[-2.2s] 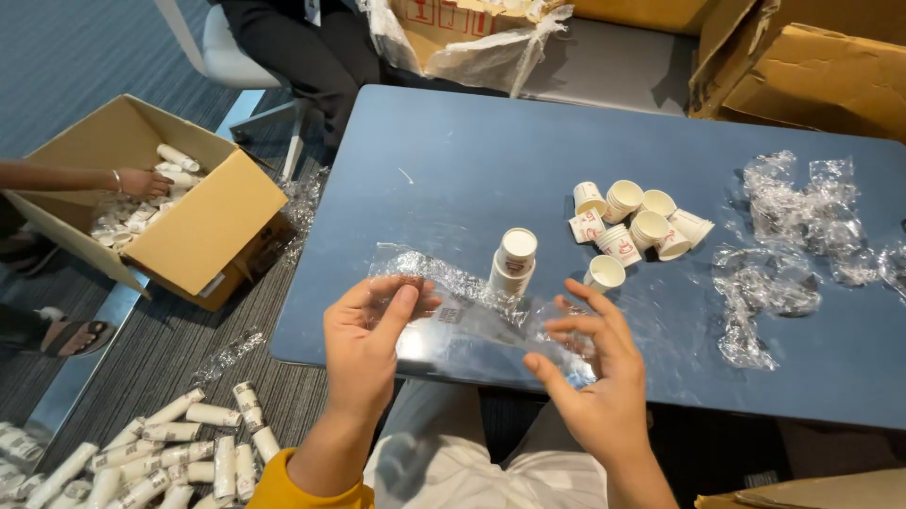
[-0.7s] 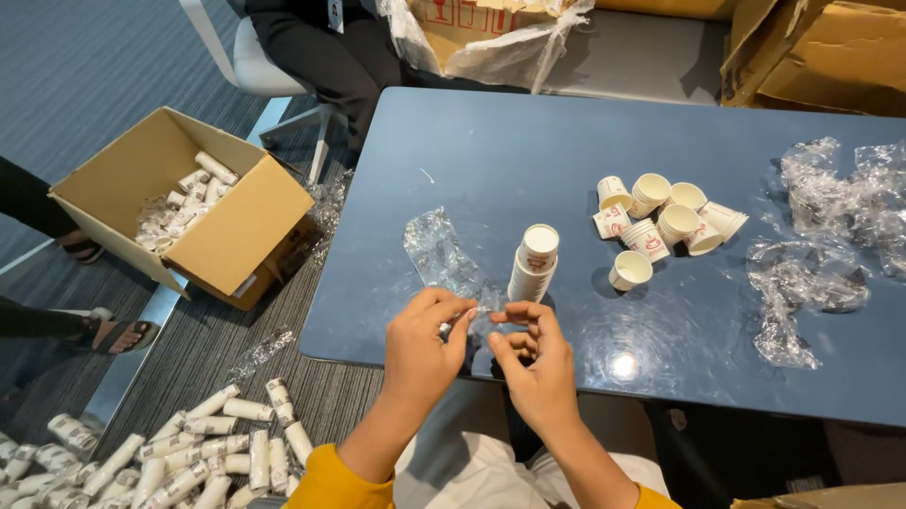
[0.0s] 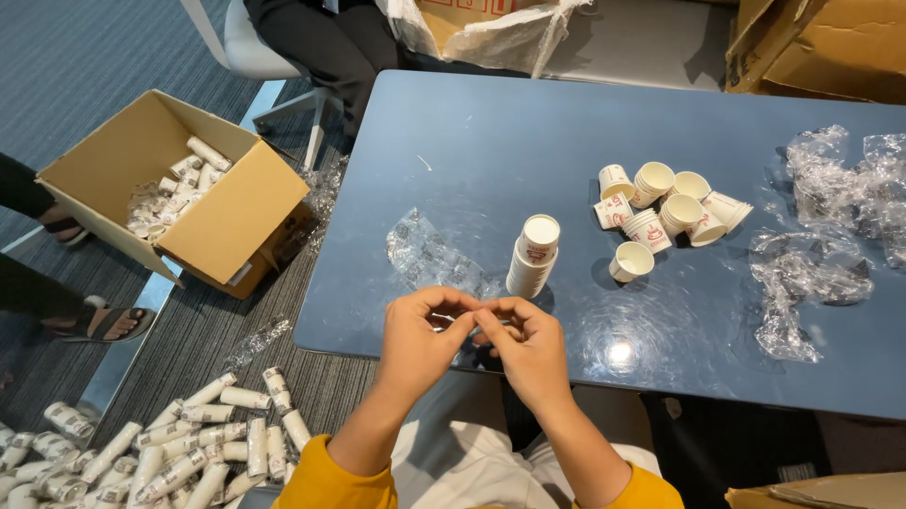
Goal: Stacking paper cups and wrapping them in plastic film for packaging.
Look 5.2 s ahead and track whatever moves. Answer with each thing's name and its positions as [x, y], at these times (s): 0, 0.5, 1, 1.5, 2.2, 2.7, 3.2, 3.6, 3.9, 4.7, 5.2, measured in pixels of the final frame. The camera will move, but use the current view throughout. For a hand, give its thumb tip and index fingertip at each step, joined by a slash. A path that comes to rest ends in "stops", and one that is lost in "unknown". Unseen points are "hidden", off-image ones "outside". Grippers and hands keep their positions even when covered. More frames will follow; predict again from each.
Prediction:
clear plastic sleeve: [436, 263] [443, 262] [443, 266] [434, 286] [454, 292] [439, 289] [408, 267] [464, 271] [461, 255] [388, 244] [386, 265]
tall stack of paper cups: [534, 256] [534, 256] [534, 256] [534, 256] [534, 256] [534, 256] [534, 256] [534, 256] [529, 257] [539, 275] [521, 284]
left hand: [474, 310]/[476, 302] [470, 305]/[470, 293] [487, 321]/[500, 306] [495, 327]/[496, 314] [388, 267]/[383, 253] [352, 262]/[343, 258] [489, 317]/[510, 281] [473, 284]/[479, 263] [470, 261]/[467, 239] [482, 270]/[485, 238] [487, 283]/[501, 254]
right hand: [486, 313]/[479, 311] [512, 323]/[520, 307] [515, 340]/[515, 322] [515, 344]/[503, 325] [524, 358]/[485, 310] [524, 352]/[499, 313] [531, 333]/[504, 314] [547, 309]/[553, 287] [502, 290]/[535, 245] [563, 309]/[557, 253] [529, 308]/[537, 267]

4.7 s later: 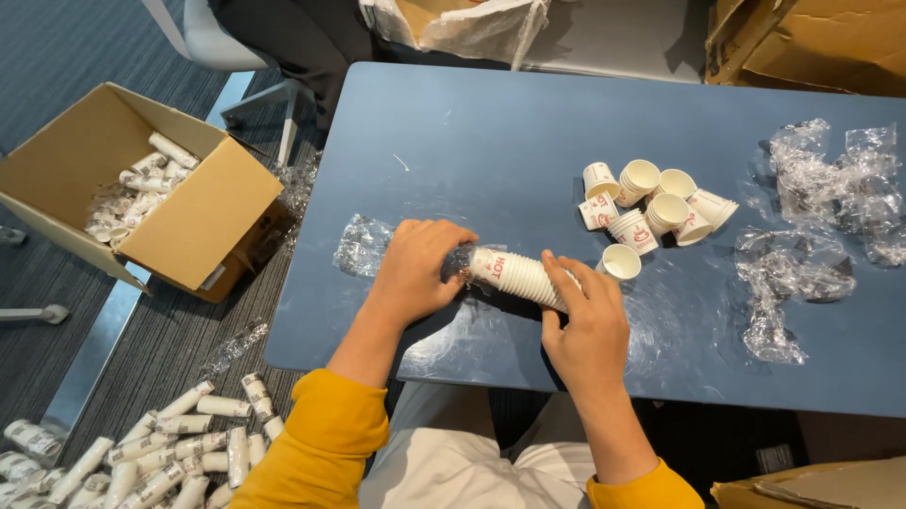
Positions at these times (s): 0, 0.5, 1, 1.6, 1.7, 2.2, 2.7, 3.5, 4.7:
clear plastic sleeve: [368, 247] [366, 270] [408, 266] [487, 260] [471, 254] [457, 252] [530, 292] [516, 318] [526, 328]
tall stack of paper cups: [527, 279] [509, 288] [516, 316] [543, 318] [538, 322] [508, 338] [535, 328] [513, 307] [532, 332]
left hand: [468, 273]/[471, 240] [473, 285]/[487, 256] [500, 329]/[532, 273] [547, 388]/[491, 272] [454, 315]/[414, 273] [501, 291]/[497, 273] [567, 377]/[556, 342] [526, 315]/[544, 315] [561, 375]/[566, 346]
right hand: [551, 311]/[545, 255] [517, 311]/[525, 270] [506, 334]/[526, 288] [545, 356]/[566, 316] [544, 366]/[568, 321] [536, 415]/[556, 339] [537, 372]/[564, 318] [545, 353]/[570, 350] [578, 401]/[621, 407]

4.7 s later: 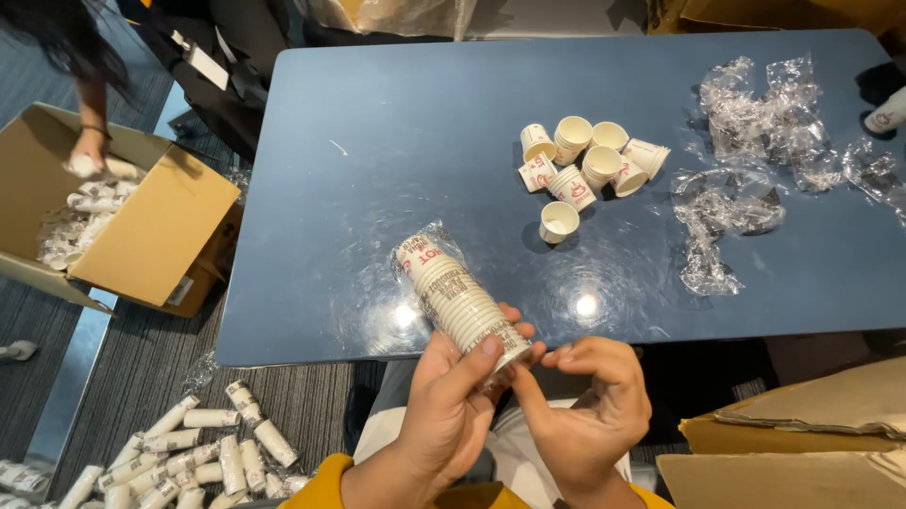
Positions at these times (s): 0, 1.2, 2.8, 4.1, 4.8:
clear plastic sleeve: [457, 300] outside hidden hidden hidden
tall stack of paper cups: [460, 303] outside hidden hidden hidden
white paper cup: [558, 222] [558, 222] [558, 222] [542, 238] [523, 257]
left hand: [491, 340]/[501, 312] [825, 355]/[801, 352] [584, 285]/[573, 240] [533, 245]/[538, 220] [520, 256]/[520, 239]
right hand: [514, 363]/[551, 362] outside unknown

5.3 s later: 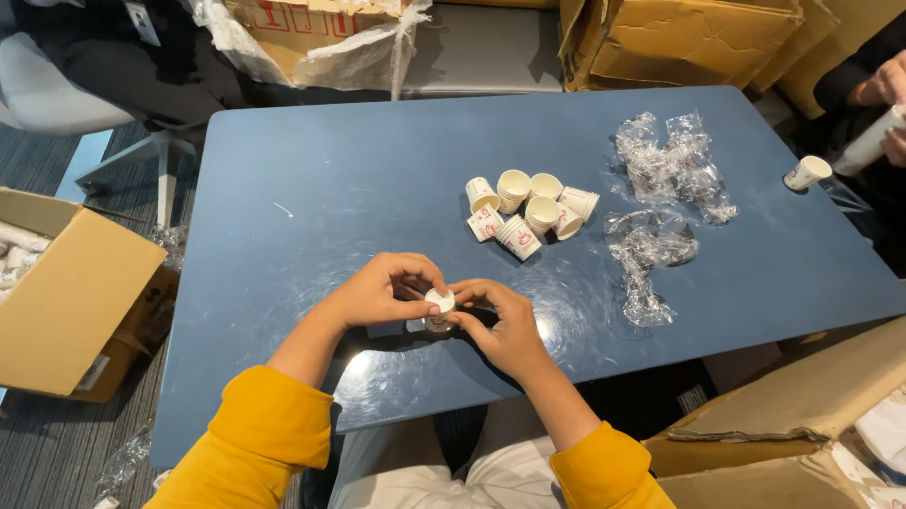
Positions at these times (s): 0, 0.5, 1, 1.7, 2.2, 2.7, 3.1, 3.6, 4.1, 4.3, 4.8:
white paper cup: [566, 222] [566, 222] [566, 222] [566, 222] [566, 222] [568, 213] [550, 236] [449, 273] [430, 301] [428, 305] [423, 316]
left hand: [435, 312]/[442, 293] [431, 337]/[427, 303] [445, 301]/[434, 285] [422, 236]/[415, 237] [404, 229]/[398, 232] [410, 231]/[407, 238] [442, 249]/[435, 229] [431, 280]/[443, 253] [416, 306]/[429, 278] [416, 313]/[428, 285] [409, 333]/[420, 303]
right hand: [451, 315]/[459, 300] [439, 335]/[446, 299] [454, 322]/[459, 287] [568, 240]/[582, 234] [556, 243]/[580, 216] [558, 233]/[582, 208] [537, 255]/[571, 237] [464, 289]/[477, 269] [442, 315]/[446, 289] [443, 319]/[445, 293] [435, 332]/[432, 308]

